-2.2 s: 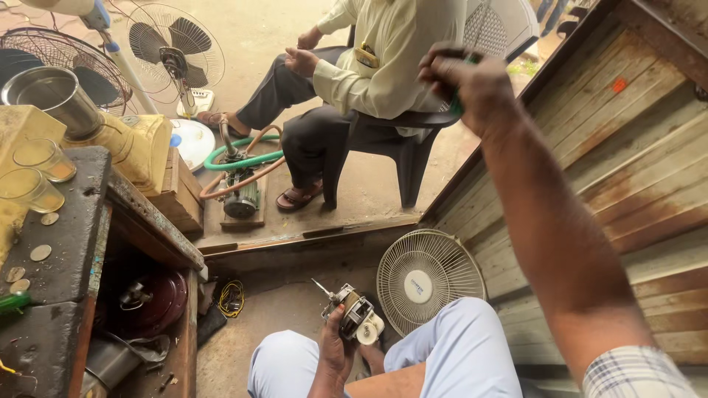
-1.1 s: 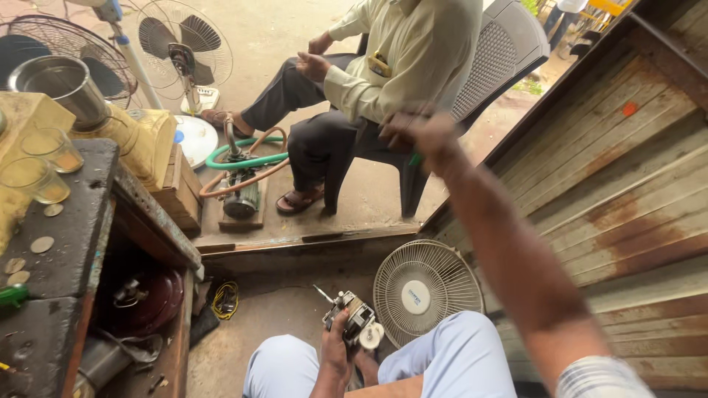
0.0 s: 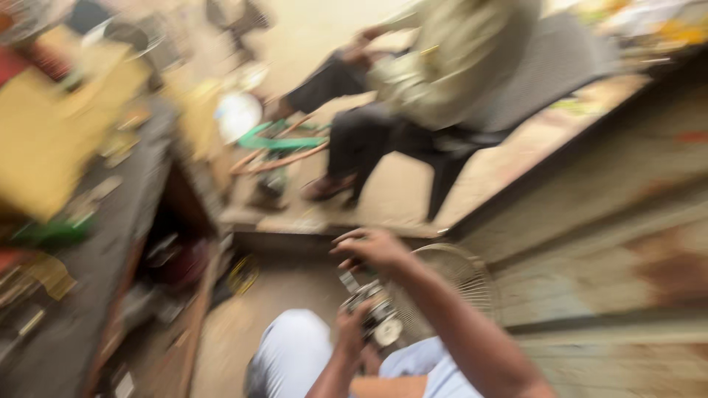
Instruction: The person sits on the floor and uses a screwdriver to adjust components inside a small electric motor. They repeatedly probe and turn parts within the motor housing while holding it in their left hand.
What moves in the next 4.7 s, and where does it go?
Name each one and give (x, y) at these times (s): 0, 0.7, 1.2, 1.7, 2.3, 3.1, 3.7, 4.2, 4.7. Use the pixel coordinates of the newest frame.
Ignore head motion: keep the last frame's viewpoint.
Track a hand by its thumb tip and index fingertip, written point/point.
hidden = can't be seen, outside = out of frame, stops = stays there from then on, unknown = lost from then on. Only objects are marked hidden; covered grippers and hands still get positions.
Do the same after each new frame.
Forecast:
small electric fan motor: (372, 313) (367, 314) (375, 311) (383, 324) hidden hidden hidden (44, 339) (35, 341)
green-handled screwdriver: (356, 261) (496, 173) (444, 245) (469, 309) (450, 292) (442, 192) (387, 328) (377, 366) (234, 350)
left hand: (371, 296)/(368, 291) (367, 301)/(367, 297) (377, 297)/(379, 288) (387, 310)/(381, 302) (306, 336)/(273, 277) unknown
right hand: (341, 242)/(336, 240) (494, 145)/(480, 141) (429, 227)/(420, 227) (450, 303)/(454, 289) (465, 291)/(452, 260) (411, 186)/(413, 172) (368, 330)/(368, 315) (370, 361)/(356, 348) (216, 373)/(237, 365)

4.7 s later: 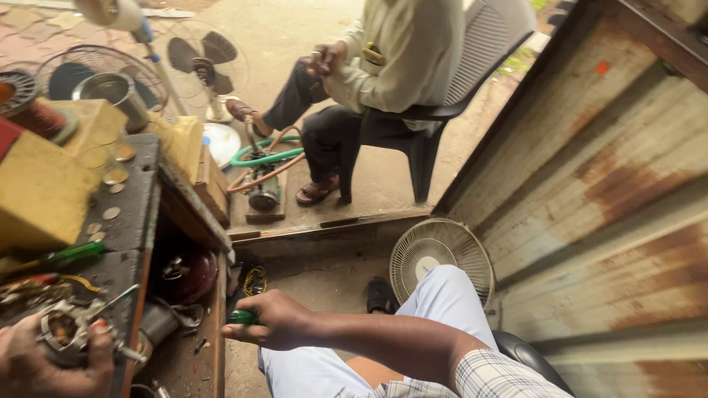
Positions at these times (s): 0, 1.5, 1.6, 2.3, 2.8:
small electric fan motor: (69, 329) hidden hidden (95, 314) (82, 309)
green-handled screwdriver: (240, 317) (257, 272) (265, 247) (158, 292) (179, 279)
right hand: (226, 336)/(245, 331) (239, 284)/(245, 291) (244, 259)/(249, 270) (139, 304)/(158, 299) (171, 295)/(163, 287)

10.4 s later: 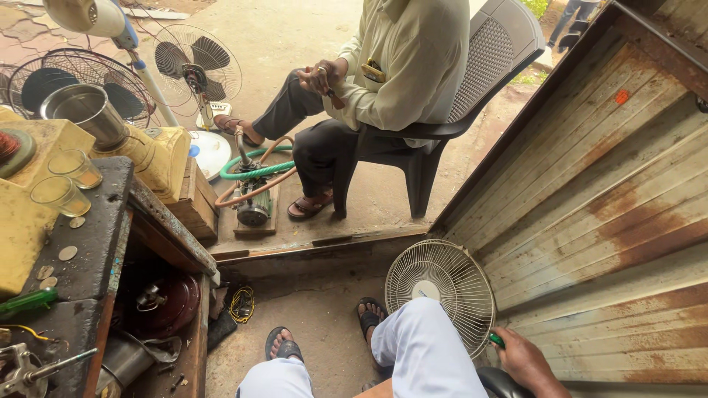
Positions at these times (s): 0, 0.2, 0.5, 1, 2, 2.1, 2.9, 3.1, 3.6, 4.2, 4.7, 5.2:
small electric fan motor: hidden (17, 376) (9, 380) (10, 377) (20, 372) (30, 362) (279, 291) (283, 285) (287, 294) (288, 294) (289, 294) (292, 301)
green-handled screwdriver: (496, 339) (500, 340) (493, 340) (495, 347) (528, 310) (533, 291) (407, 212) (361, 246) (323, 278) (325, 281) (326, 284) (333, 285)
right hand: (492, 341)/(487, 322) (488, 338)/(489, 326) (481, 335)/(484, 327) (480, 344)/(482, 334) (514, 302)/(529, 303) (518, 281)/(535, 286) (406, 202)/(414, 190) (372, 235)/(372, 229) (331, 271)/(334, 264) (334, 275)/(335, 269) (330, 275)/(333, 268) (334, 287)/(334, 278)

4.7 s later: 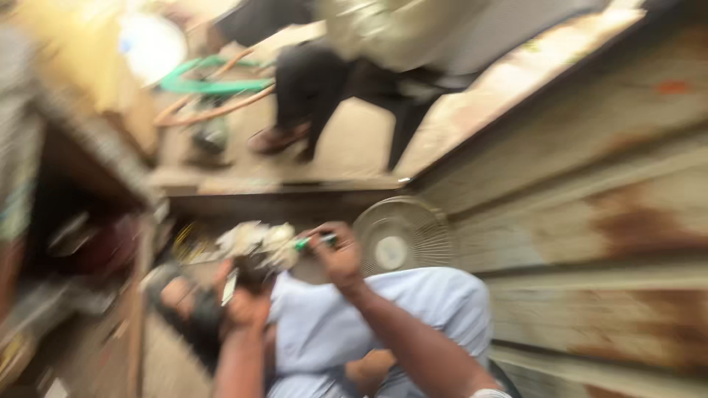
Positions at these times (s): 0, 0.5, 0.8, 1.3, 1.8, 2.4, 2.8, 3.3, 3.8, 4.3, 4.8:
small electric fan motor: (257, 249) (261, 258) (255, 263) (259, 258) (269, 254) (249, 245) (253, 247) stops
green-handled screwdriver: (303, 243) (310, 245) (307, 253) (305, 256) (314, 255) (305, 268) (303, 267) (303, 267) (304, 263) (306, 270) (302, 271)
left hand: (222, 256)/(246, 233) (223, 259)/(247, 237) (217, 273)/(237, 251) (226, 263)/(246, 243) (235, 253)/(260, 230) (213, 255)/(239, 234) (216, 257)/(240, 236) (215, 252)/(244, 233) (217, 242)/(245, 222) (218, 248)/(249, 229) (216, 254)/(249, 236)
right hand: (308, 235)/(313, 226) (311, 247)/(313, 237) (311, 257)/(307, 249) (305, 264)/(307, 251) (307, 264)/(313, 251) (303, 275)/(304, 262) (301, 276)/(302, 262) (301, 274)/(301, 261) (300, 271)/(302, 258) (314, 270)/(309, 265) (306, 275)/(305, 271)

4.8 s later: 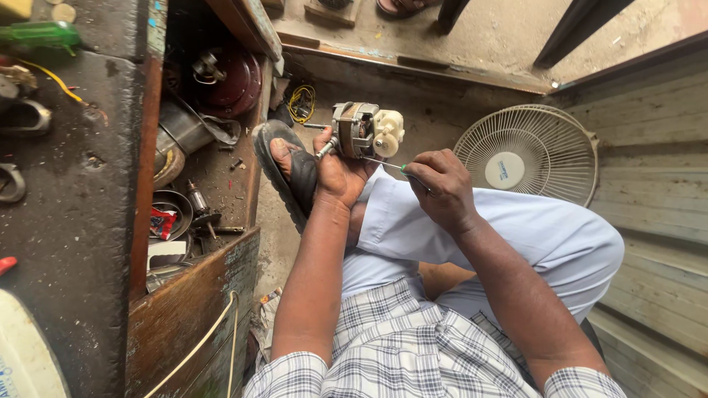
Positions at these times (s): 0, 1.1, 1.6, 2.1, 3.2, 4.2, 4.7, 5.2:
green-handled screwdriver: (405, 169) (409, 169) (400, 165) (394, 162) (398, 167) (409, 170) (411, 164) (416, 159)
left hand: (324, 127)/(359, 116) (333, 115)/(362, 105) (328, 111)/(368, 95) (325, 108)/(363, 93) (325, 113)/(360, 97) (333, 113)/(368, 102) stops
right hand: (408, 174)/(408, 170) (408, 170)/(409, 161) (401, 174)/(409, 166) (397, 172)/(400, 164) (400, 172)/(407, 168) (397, 175)/(415, 176) (411, 167)/(422, 148) (423, 148)/(427, 150)

